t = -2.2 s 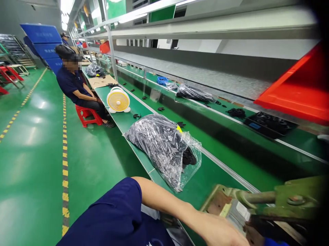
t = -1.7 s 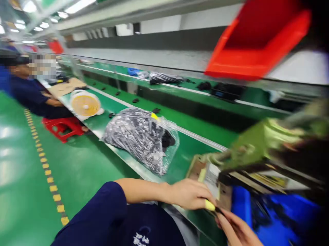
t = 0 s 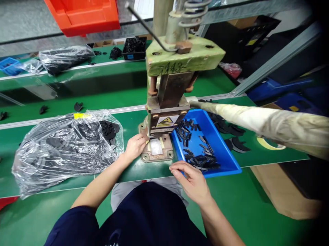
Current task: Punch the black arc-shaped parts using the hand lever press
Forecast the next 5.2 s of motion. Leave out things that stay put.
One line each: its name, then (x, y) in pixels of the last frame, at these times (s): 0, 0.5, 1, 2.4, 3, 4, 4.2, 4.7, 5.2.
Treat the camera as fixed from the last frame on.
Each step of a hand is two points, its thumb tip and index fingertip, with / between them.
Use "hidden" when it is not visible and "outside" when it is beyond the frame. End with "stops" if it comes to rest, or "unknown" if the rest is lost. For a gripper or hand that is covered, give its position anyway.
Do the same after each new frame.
tape-wrapped press lever: (267, 122) (267, 122) (207, 146) (202, 148) (203, 150) (202, 148) (201, 146) (203, 145) (204, 145)
black arc-shaped part: hidden hidden hidden (138, 136) (148, 144) (149, 143) (149, 143) (146, 140) (146, 140)
left hand: (147, 140)/(150, 140) (145, 144)/(154, 140) (146, 145)/(154, 141) (144, 141)/(139, 132) (152, 140)/(148, 136) unknown

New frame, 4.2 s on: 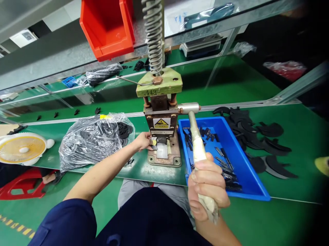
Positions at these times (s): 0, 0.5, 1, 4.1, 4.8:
tape-wrapped press lever: (199, 152) (206, 152) (209, 152) (199, 151) (266, 126)
black arc-shaped part: (155, 145) (153, 142) (153, 142) hidden (146, 148)
black arc-shaped part: hidden hidden hidden (158, 145) (145, 145)
left hand: (157, 144)/(156, 139) (147, 143)/(147, 140) (124, 136)/(125, 135) (155, 141)/(153, 138) (150, 145)/(143, 142)
right hand: (193, 198)/(195, 192) (193, 198)/(197, 193) (195, 199)/(200, 193) (188, 195)/(195, 191) (182, 154)/(226, 132)

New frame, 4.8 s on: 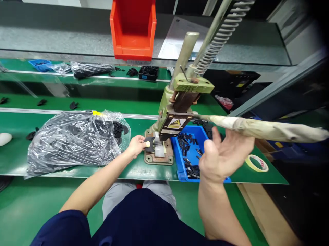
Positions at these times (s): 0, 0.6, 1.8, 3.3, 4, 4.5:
black arc-shaped part: (150, 146) (149, 156) (149, 161) (103, 104) stops
black arc-shaped part: (149, 143) (149, 154) (149, 157) (103, 103) stops
left hand: (153, 143)/(145, 141) (150, 155)/(148, 152) (144, 166)/(144, 162) (119, 103)/(115, 102) (165, 169)/(169, 166) (158, 169)/(163, 166)
right hand: (207, 143)/(240, 127) (157, 155)/(154, 153) (155, 160)/(152, 159) (184, 156)/(184, 156) (168, 166)/(168, 169) (164, 173)/(163, 169)

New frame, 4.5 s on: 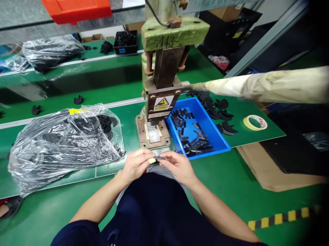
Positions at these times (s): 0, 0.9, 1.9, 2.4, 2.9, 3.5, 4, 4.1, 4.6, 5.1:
tape-wrapped press lever: (252, 87) (252, 87) (269, 87) (198, 126) stops
small black plastic strip: (159, 159) (147, 129) (152, 126) stops
black arc-shaped part: hidden hidden hidden hidden (121, 152) (122, 156) (123, 136) (122, 136) (130, 138) (128, 136)
left hand: (153, 160)/(157, 157) (143, 131)/(145, 132) (144, 133)/(151, 129) (144, 133)/(152, 130) (120, 144)/(123, 139) (113, 153)/(117, 147) (116, 138)/(116, 137) (114, 136)/(115, 137) (124, 143)/(123, 139) (123, 140)/(125, 136)
right hand: (160, 162)/(159, 157) (167, 154)/(164, 152) (296, 118)/(285, 63) (227, 167)/(202, 158) (211, 175)/(201, 152) (201, 164)/(205, 161) (202, 165)/(201, 158) (203, 164)/(202, 159) (203, 165)/(202, 160) (201, 165)/(202, 157)

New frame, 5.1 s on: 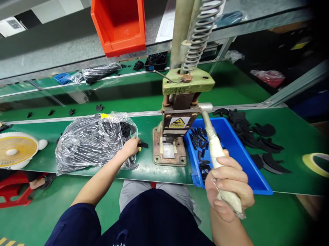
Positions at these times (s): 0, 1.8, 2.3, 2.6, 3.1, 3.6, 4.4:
black arc-shaped part: (143, 145) (161, 146) (161, 145) (161, 145) (161, 145) (159, 142) (159, 142)
left hand: (138, 148)/(140, 144) (165, 141)/(158, 143) unknown
right hand: (214, 197)/(217, 188) (238, 214)/(219, 191) (236, 212)/(219, 190) (238, 214)/(220, 191) (235, 211)/(219, 190) (233, 209)/(217, 191) (229, 207)/(217, 190)

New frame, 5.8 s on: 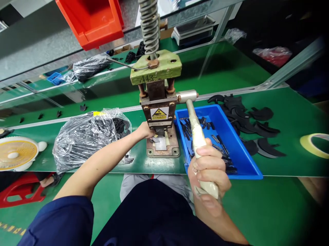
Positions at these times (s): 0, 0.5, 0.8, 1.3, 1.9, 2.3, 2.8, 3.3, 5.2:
tape-wrapped press lever: (198, 138) (197, 138) (198, 140) (234, 139) (276, 102) stops
black arc-shaped part: hidden hidden hidden (153, 140) (143, 152) (146, 168) (146, 172) (140, 168) hidden
black arc-shaped part: (155, 139) (156, 139) (156, 140) (153, 138) (143, 148) (147, 166) (146, 169) (140, 165) hidden
right hand: (204, 186)/(197, 181) (203, 193)/(195, 181) (203, 195)/(195, 184) (219, 209)/(230, 146) (150, 151)/(150, 153) (143, 166)/(145, 168) (146, 167)/(144, 168) (144, 166)/(140, 163) (188, 149)/(187, 150)

